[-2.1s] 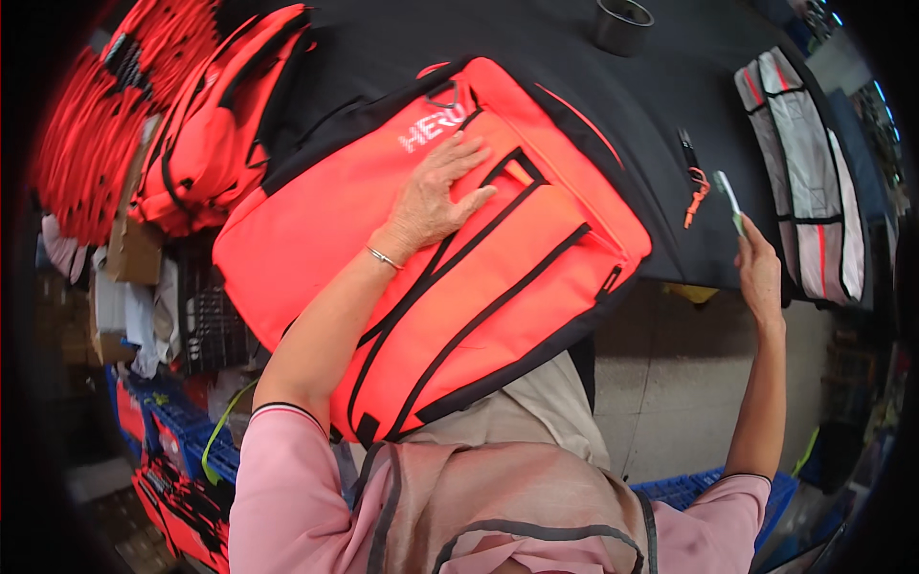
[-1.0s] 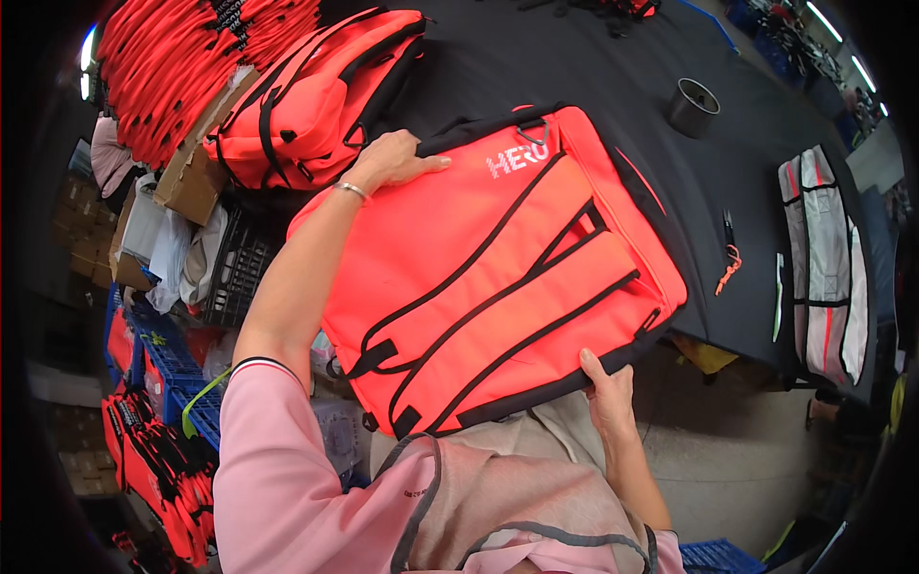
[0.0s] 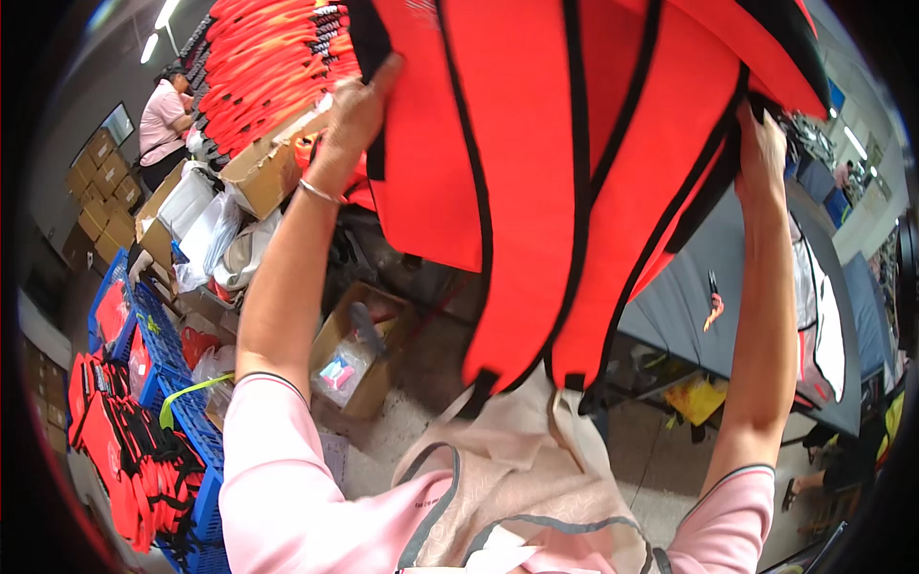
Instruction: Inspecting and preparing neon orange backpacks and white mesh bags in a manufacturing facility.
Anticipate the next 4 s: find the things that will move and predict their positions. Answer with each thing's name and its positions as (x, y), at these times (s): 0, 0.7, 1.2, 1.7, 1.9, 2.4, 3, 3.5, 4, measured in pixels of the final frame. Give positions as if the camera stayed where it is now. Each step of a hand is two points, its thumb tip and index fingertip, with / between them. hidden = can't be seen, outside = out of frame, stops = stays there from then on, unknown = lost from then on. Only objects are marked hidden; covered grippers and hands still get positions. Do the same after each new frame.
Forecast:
neon orange HERO backpack: (560, 143) (537, 323) (540, 317) (540, 316) (542, 316) (540, 317) (536, 310) (552, 309) (448, 114)
left hand: (373, 66)/(368, 93) (460, 256)/(437, 276) (449, 237)/(440, 256) (439, 239)/(448, 260) (421, 267)/(431, 287) (431, 284)/(447, 296) (442, 349)/(424, 324) (464, 333)/(458, 322) (321, 109)/(316, 99)
right hand: (735, 89)/(727, 94) (662, 298)/(684, 275) (477, 297)/(474, 266) (480, 310)/(472, 277) (482, 306)/(475, 273) (481, 305)/(474, 272) (626, 309)/(632, 292) (673, 350)/(682, 340) (625, 112)/(628, 105)

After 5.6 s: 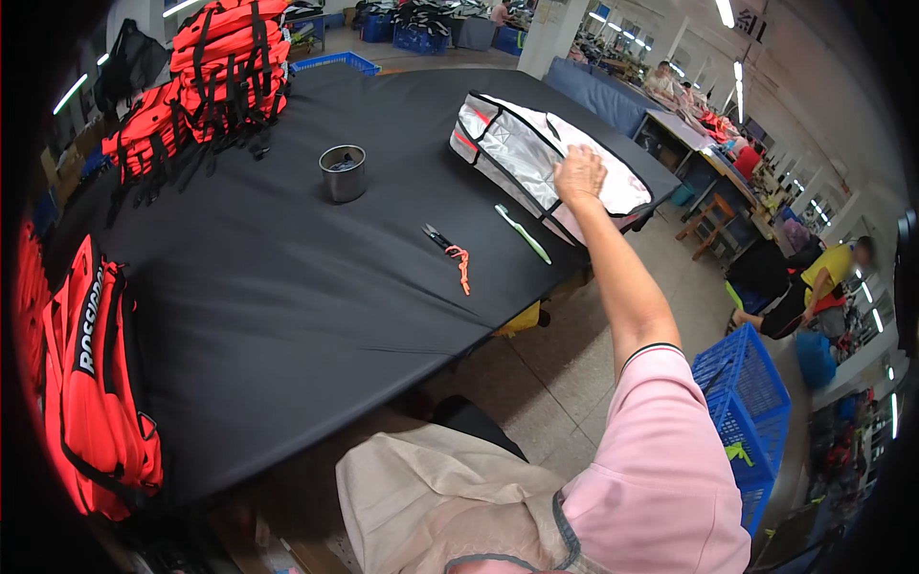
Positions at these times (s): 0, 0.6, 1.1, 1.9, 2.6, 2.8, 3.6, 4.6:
pink and white zippered bag with black trim: (553, 155) (572, 153) (537, 128) (288, 376) (297, 391) (305, 403) (322, 422) (332, 423)
left hand: outside/(182, 572) (265, 563)/(263, 551) (302, 452)/(314, 430) (246, 491)/(254, 456) (295, 471)/(265, 454) (298, 491)/(270, 472) (352, 518)/(313, 509) (234, 413)/(222, 376)
right hand: (557, 164)/(569, 147) (622, 177)/(627, 183) (725, 103)/(715, 106) (377, 470)/(360, 460) (427, 312)/(434, 272) (439, 336)/(440, 299) (318, 446)/(305, 419) (462, 251)/(460, 243)

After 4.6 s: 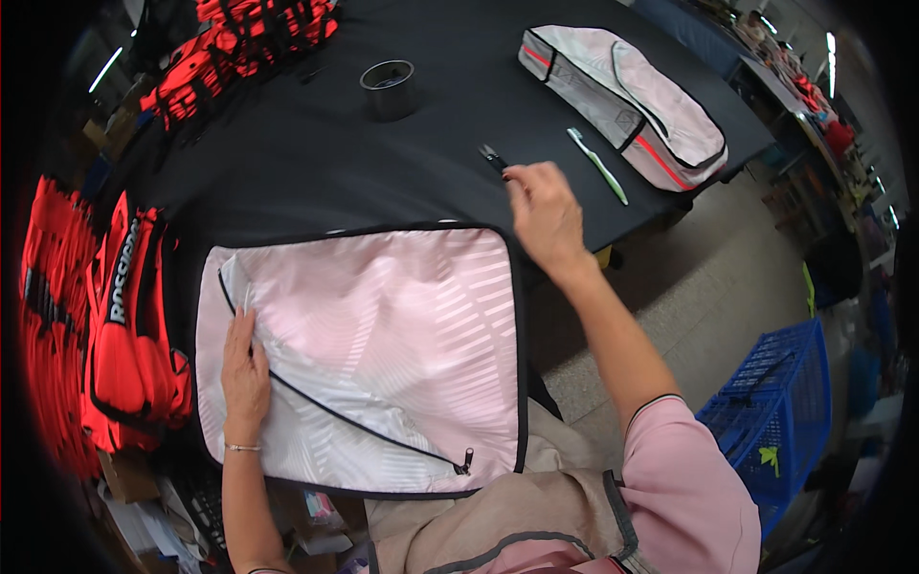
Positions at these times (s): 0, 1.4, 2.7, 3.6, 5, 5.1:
white and green toothbrush: (597, 165) hidden (402, 81) (273, 322) (336, 387) (334, 386)
pink and white zippered bag with black trim: (362, 359) (370, 341) (368, 345) (394, 363) (386, 372) (386, 374)
left hand: (258, 349)/(248, 312) (253, 286)/(238, 285) (275, 278)/(248, 263) (278, 283)/(280, 290) (294, 355)/(247, 292) (293, 355)/(246, 293)
right hand: (515, 184)/(514, 174) (400, 75)/(404, 79) (439, 83)/(438, 77) (338, 326)/(316, 299) (410, 391)/(376, 366) (408, 388)/(374, 365)

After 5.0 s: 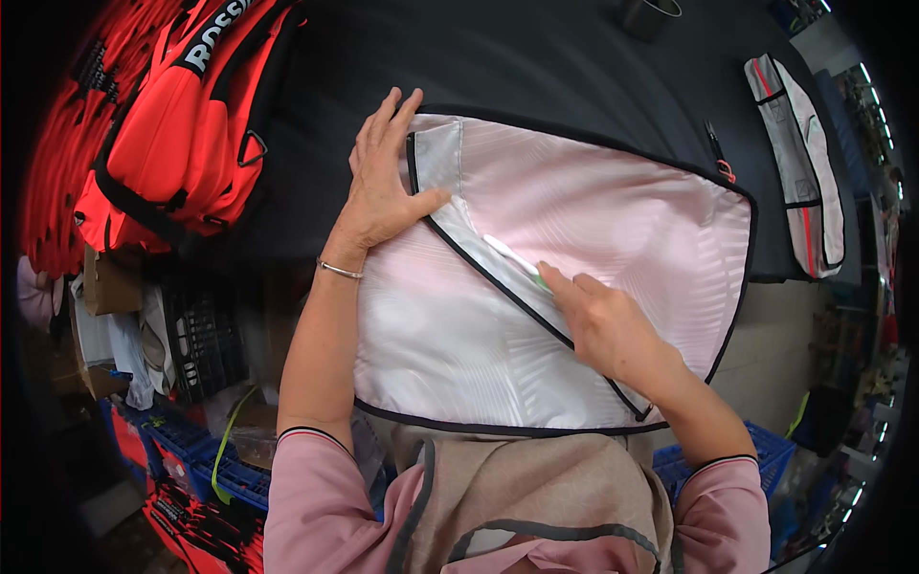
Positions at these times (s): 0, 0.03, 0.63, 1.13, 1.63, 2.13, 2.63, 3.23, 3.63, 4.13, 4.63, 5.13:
white and green toothbrush: (528, 268) (527, 266) (542, 281) (574, 310) (583, 327) (594, 348) (600, 380) (604, 404) (602, 384) (598, 396) (596, 422) (608, 424)
pink and white zippered bag with black trim: (553, 273) (551, 274) (557, 286) (542, 289) (530, 290) (516, 284) (524, 290) (530, 301) (533, 303) (535, 304) (532, 306) (511, 286)
left hand: (438, 199)/(419, 96) (437, 198)/(418, 97) (482, 319)/(496, 278) (460, 311)/(470, 301) (438, 304)/(446, 297) (422, 306)/(427, 298) (554, 365)/(575, 347) (561, 437)/(584, 398) (547, 440)/(577, 418) (546, 424)/(578, 422) (546, 417)/(564, 424) (557, 414)/(568, 419)
right hand: (568, 305)/(544, 260) (567, 301)/(544, 258) (588, 321)/(561, 275) (617, 351)/(592, 304) (621, 366)/(607, 325) (620, 396)/(616, 351) (625, 429)/(620, 380) (625, 435)/(619, 397) (619, 425)/(622, 388) (612, 440)/(620, 402) (608, 469)/(617, 429) (628, 460)/(625, 424)

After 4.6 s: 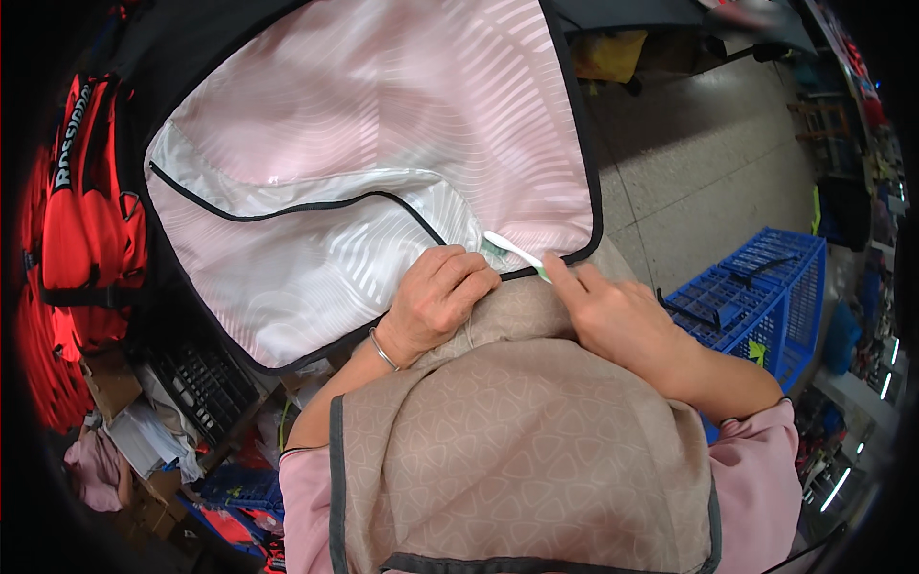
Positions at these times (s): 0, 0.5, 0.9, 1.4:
white and green toothbrush: (531, 260) (556, 258) (615, 13) outside
pink and white zippered bag with black trim: (378, 169) (349, 164) stops
left hand: (474, 280)/(490, 277) (482, 272)/(491, 270) (329, 250)/(308, 226) (248, 278)/(262, 277)
right hand: (581, 314)/(562, 257) (607, 293)/(577, 249) (593, 65)/(609, 31) (550, 15)/(551, 21)

